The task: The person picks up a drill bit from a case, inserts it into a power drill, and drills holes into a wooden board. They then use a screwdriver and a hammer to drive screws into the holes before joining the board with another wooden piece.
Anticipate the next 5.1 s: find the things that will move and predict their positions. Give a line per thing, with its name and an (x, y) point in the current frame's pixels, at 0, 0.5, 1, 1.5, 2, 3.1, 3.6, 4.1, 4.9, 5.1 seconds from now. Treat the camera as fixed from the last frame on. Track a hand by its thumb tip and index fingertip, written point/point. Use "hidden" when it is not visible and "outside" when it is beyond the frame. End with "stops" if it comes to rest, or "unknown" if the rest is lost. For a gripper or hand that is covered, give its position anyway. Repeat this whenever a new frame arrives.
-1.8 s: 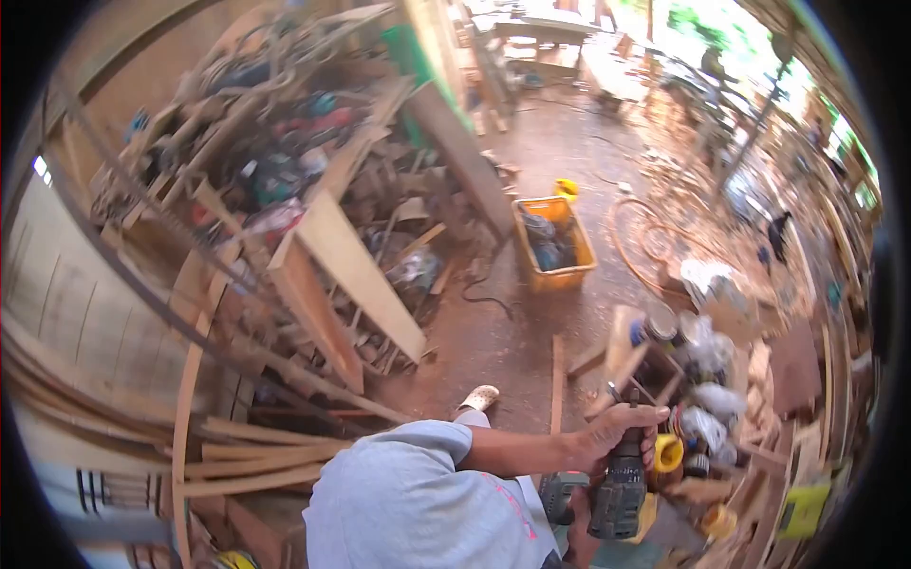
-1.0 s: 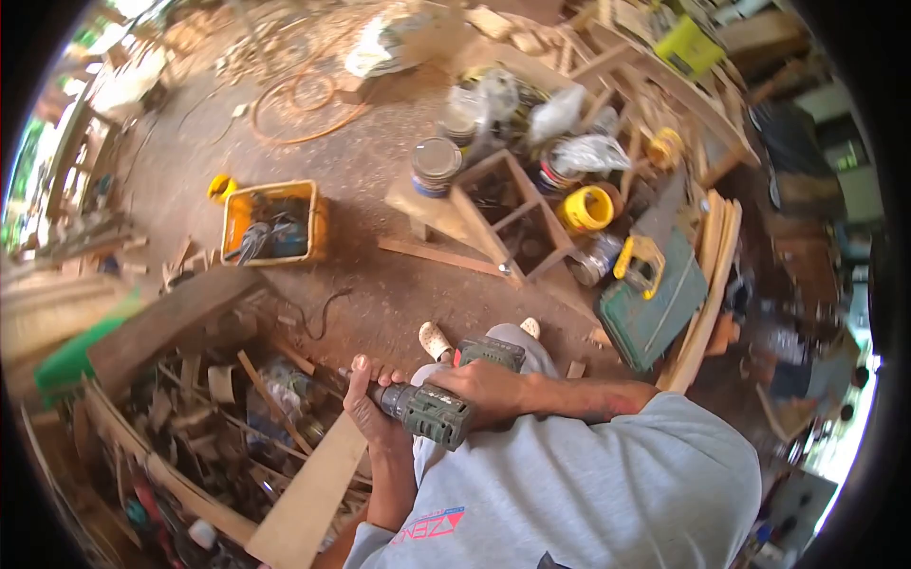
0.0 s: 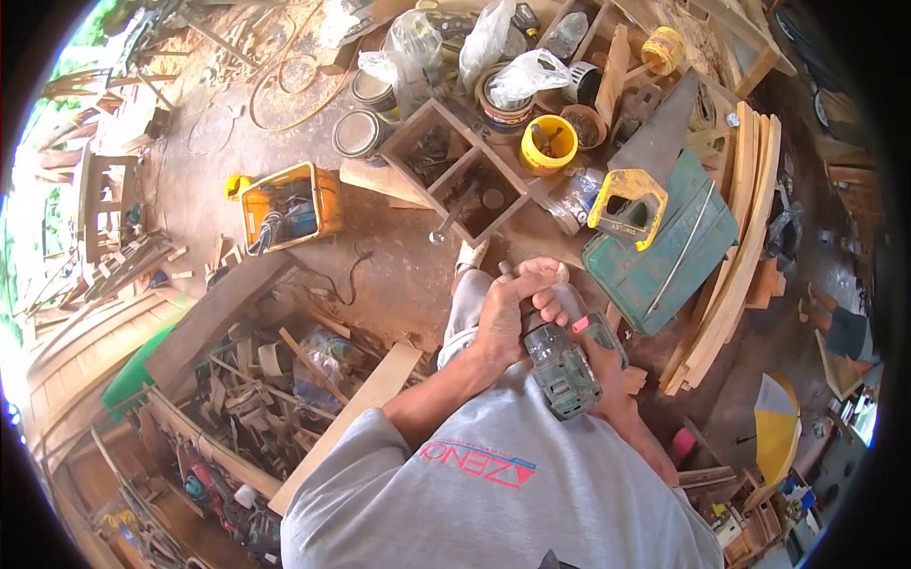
green cordless drill: (559, 367) (498, 338) (485, 315) (510, 307) (518, 299) (518, 339) (525, 343) (514, 346) (482, 343) (477, 341)
yellow plastic jar: (548, 144) (548, 144) (548, 144) (548, 144) (548, 144) (561, 162) (553, 167) (554, 151) (538, 146) (538, 146)
metal wrench: (453, 216) (453, 216) (453, 216) (453, 216) (453, 216) (453, 216) (453, 216) (453, 216) (502, 187) (520, 190)
short screwdriver bit: (505, 269) (468, 253) (465, 237) (475, 234) hidden hidden hidden hidden hidden hidden
left hand: (549, 267)/(552, 261) (477, 223)/(489, 217) (488, 220)/(500, 218) (531, 203)/(498, 218) (521, 190)/(508, 214) (553, 168)/(551, 150) (588, 203)/(586, 154) (544, 126)/(536, 126) (507, 197)/(507, 223) (490, 214)/(487, 211)
right hand: (555, 367)/(564, 339) (498, 349)/(511, 327) (490, 338)/(504, 312) (501, 333)/(511, 303) (515, 327)/(524, 294) (522, 355)/(534, 321) (518, 361)/(531, 324) (511, 361)/(526, 329) (473, 356)/(496, 322) (468, 352)/(489, 318)

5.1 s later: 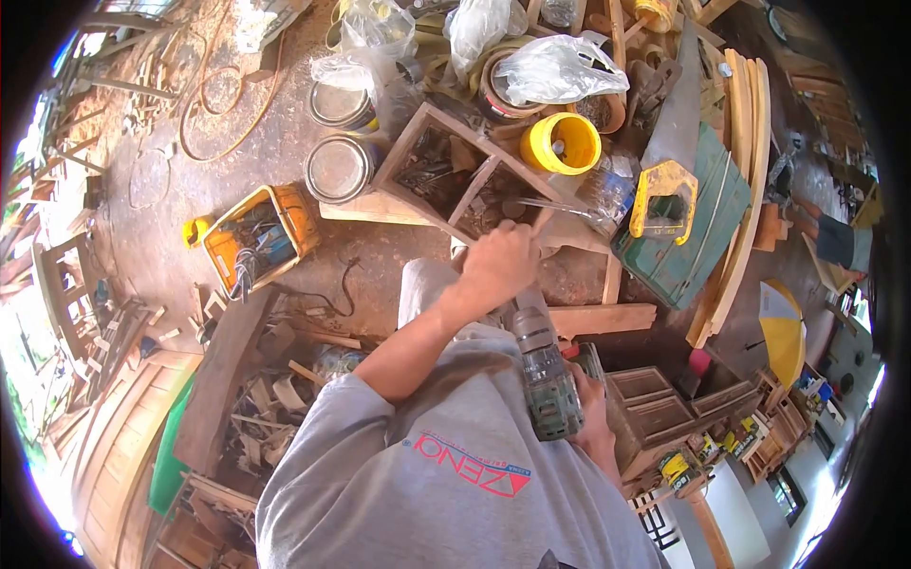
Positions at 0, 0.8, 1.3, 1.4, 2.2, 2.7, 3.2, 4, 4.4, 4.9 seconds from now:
green cordless drill: (549, 384) (543, 389) (552, 382) (548, 383) (545, 389) (540, 385) (543, 380) (593, 385) (670, 375) (730, 369)
green plastic tool case: (692, 228) (692, 228) (692, 228) (692, 228) (692, 228) (692, 228) (692, 228) (692, 228) (692, 228) (701, 207)
left hand: (529, 240)/(521, 234) (443, 165)/(449, 141) (416, 175)/(425, 167) (447, 180)/(468, 159) (445, 192)/(449, 163) (431, 192)/(435, 168) (415, 178)/(419, 154) (573, 269)/(580, 262) (646, 312)/(672, 296) (683, 299)/(702, 288)
right hand: (543, 397)/(556, 358) (542, 400)/(552, 363) (547, 397)/(560, 359) (544, 396)/(557, 357) (540, 403)/(552, 364) (538, 400)/(549, 360) (544, 394)/(555, 356) (590, 400)/(613, 364) (670, 383)/(679, 361) (713, 368)/(721, 357)

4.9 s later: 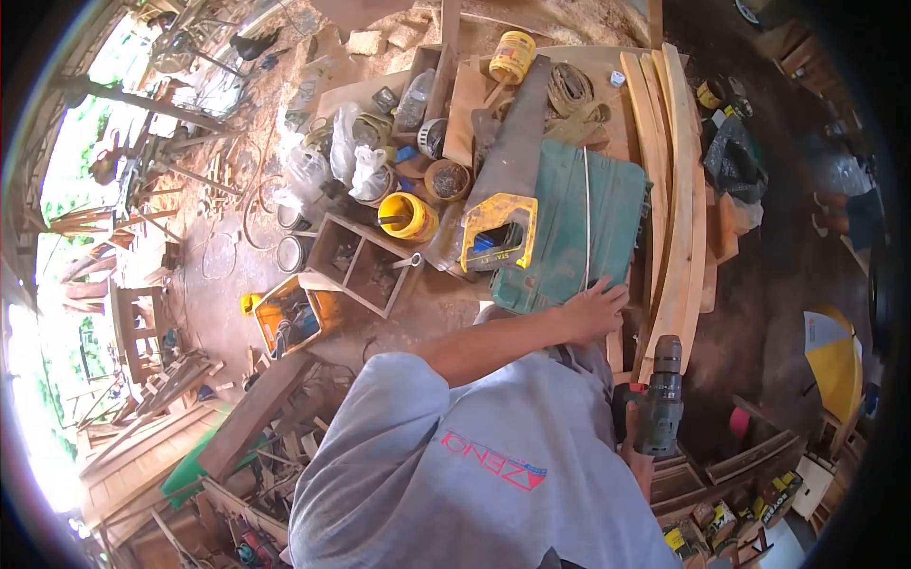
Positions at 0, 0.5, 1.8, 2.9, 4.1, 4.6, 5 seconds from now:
green cordless drill: (660, 405) (617, 431) (635, 425) (455, 418) (233, 361) (221, 369) (239, 373)
green plastic tool case: (575, 228) (568, 222) (524, 223) stops
short twist drill bit: hidden hidden hidden (336, 330) (190, 341) (211, 337) (230, 333)
left hand: (586, 332)/(609, 316) (520, 329)/(532, 293) (559, 245)/(566, 243) (326, 352)/(332, 338) (186, 336)/(191, 335) (195, 313)/(201, 333) (212, 304)/(218, 326)
right hand: (629, 406)/(645, 392) (616, 417)/(616, 402) (628, 421)/(640, 397) (446, 426)/(444, 402) (233, 370)/(230, 338) (231, 377)/(233, 358) (253, 377)/(253, 359)

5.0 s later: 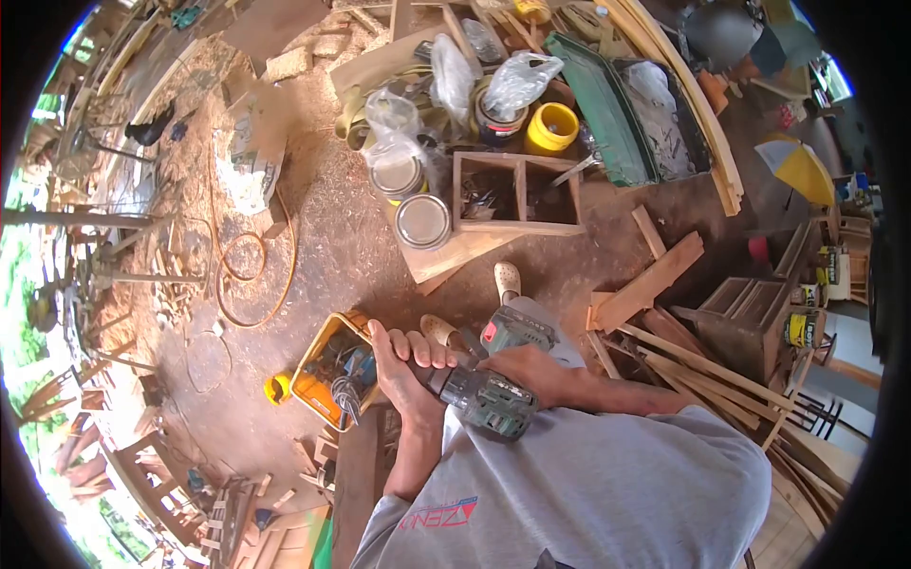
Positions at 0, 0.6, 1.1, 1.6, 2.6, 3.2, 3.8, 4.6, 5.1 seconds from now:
green cordless drill: (487, 398) (576, 353) (537, 371) (410, 409) (228, 275) (150, 313) (125, 406) (119, 440) (106, 436)
short twist drill bit: (417, 358) (462, 318) (424, 331) (342, 393) (211, 298) (150, 339) (133, 410) (128, 456) (111, 443)
left hand: (366, 324)/(400, 354) (535, 294)/(529, 304) (472, 314)/(466, 319) (327, 409)/(342, 398) (167, 328)/(167, 311) (130, 359)/(133, 342) (120, 414)/(124, 418) (123, 456)/(125, 451) (110, 466)/(111, 465)
right hand: (494, 396)/(479, 369) (568, 352)/(553, 330) (542, 359)/(521, 340) (425, 411)/(407, 392) (232, 290)/(226, 276) (156, 319)/(150, 318) (127, 400)/(125, 402) (120, 439)/(119, 440) (111, 442)/(109, 439)

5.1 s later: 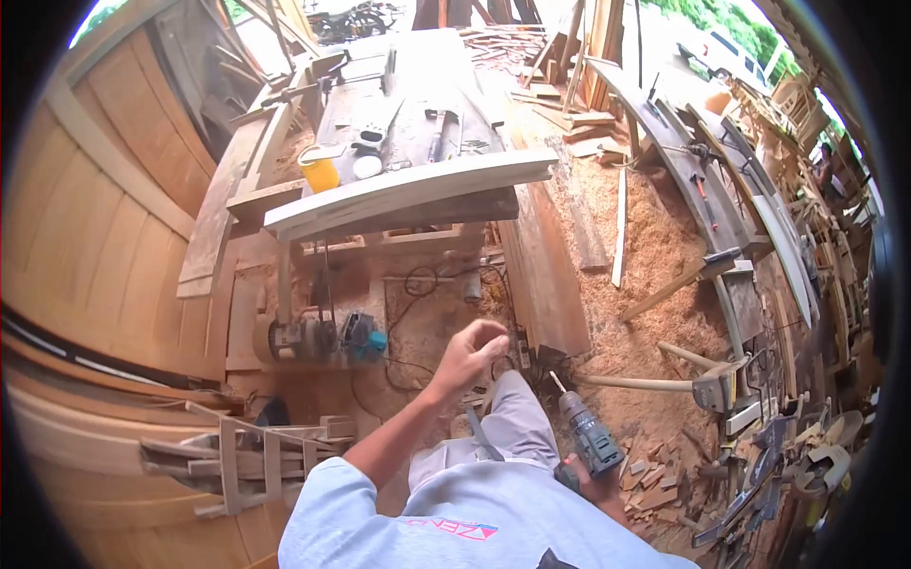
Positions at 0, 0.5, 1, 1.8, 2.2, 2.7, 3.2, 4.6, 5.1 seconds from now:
green cordless drill: (591, 437) (573, 244) (572, 174) (540, 151) (511, 112) (555, 152) (576, 162) (541, 161) (540, 158)
short twist drill bit: (558, 383) (534, 196) (535, 141) (494, 127) (485, 84) (526, 125) (552, 144) (521, 166) (520, 163)
long thin metal drill bit: (460, 134) (460, 134) (469, 110) (453, 72) (460, 94) (450, 125) (458, 149) stops
long pale grooved wooden board: (413, 189) (413, 189) (413, 189) (413, 189) (413, 189) (413, 189) (451, 171) (432, 190) (434, 186)
left hand: (506, 337)/(505, 329) (457, 143)/(451, 146) (475, 119)/(477, 121) (469, 75)/(474, 75) (464, 86)/(471, 86) (459, 147)/(455, 150) (530, 183)/(525, 169) (509, 191)/(506, 176) (509, 190)/(506, 174)
right hand: (568, 457)/(576, 445) (555, 251)/(557, 247) (550, 176)/(554, 173) (518, 153)/(527, 145) (521, 119)/(528, 110) (547, 158)/(553, 146) (565, 166)/(569, 164) (533, 160)/(548, 161) (531, 158)/(545, 157)

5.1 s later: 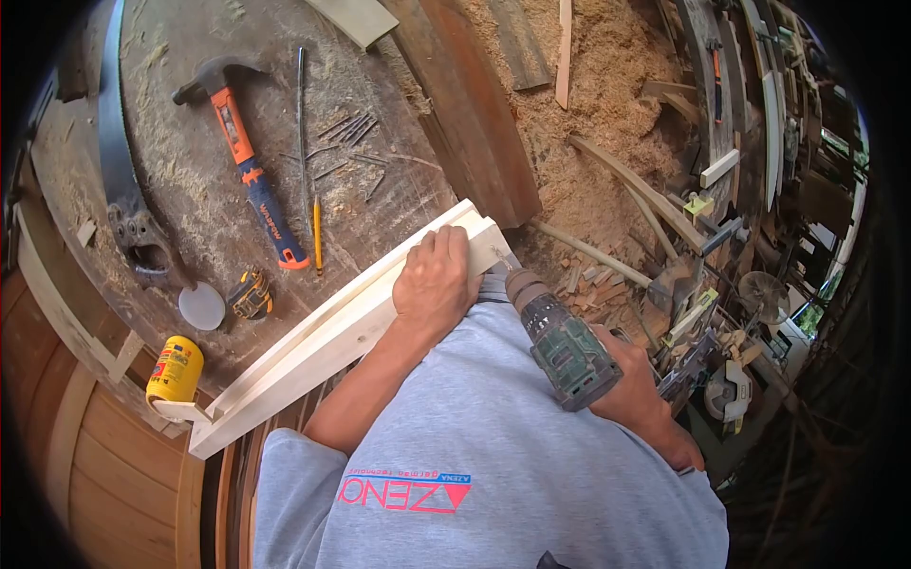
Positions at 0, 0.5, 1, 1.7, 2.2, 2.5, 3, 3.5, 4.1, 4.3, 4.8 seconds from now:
green cordless drill: (565, 349) (571, 340) (569, 342) (568, 374) (526, 415) (506, 421) (527, 428) (516, 408) (588, 347) (580, 336) (580, 340)
short twist drill bit: (504, 260) (503, 257) (501, 256) hidden hidden hidden (446, 299) (476, 269) (515, 275) (511, 264) (502, 259)
long pale grooved wooden board: (342, 324) (342, 326) (339, 325) (328, 352) (328, 352) (328, 352) (328, 352) (328, 352) (337, 345) (336, 339) (341, 326)
left hand: (474, 273)/(461, 233) (472, 273)/(459, 231) (470, 277)/(456, 228) (479, 226)/(537, 270) (427, 318)/(479, 345) (421, 324)/(459, 348) (474, 406)/(520, 358) (558, 392)/(535, 379) (503, 300)/(481, 272) (481, 266)/(462, 223) (489, 269)/(462, 226)
right hand: (553, 383)/(573, 331) (554, 373)/(578, 332) (556, 373)/(574, 330) (536, 364)/(553, 331) (514, 376)/(526, 362) (504, 383)/(513, 371) (519, 377)/(526, 364) (520, 361)/(528, 348) (566, 378)/(574, 356) (566, 374)/(574, 353) (560, 371)/(566, 346)

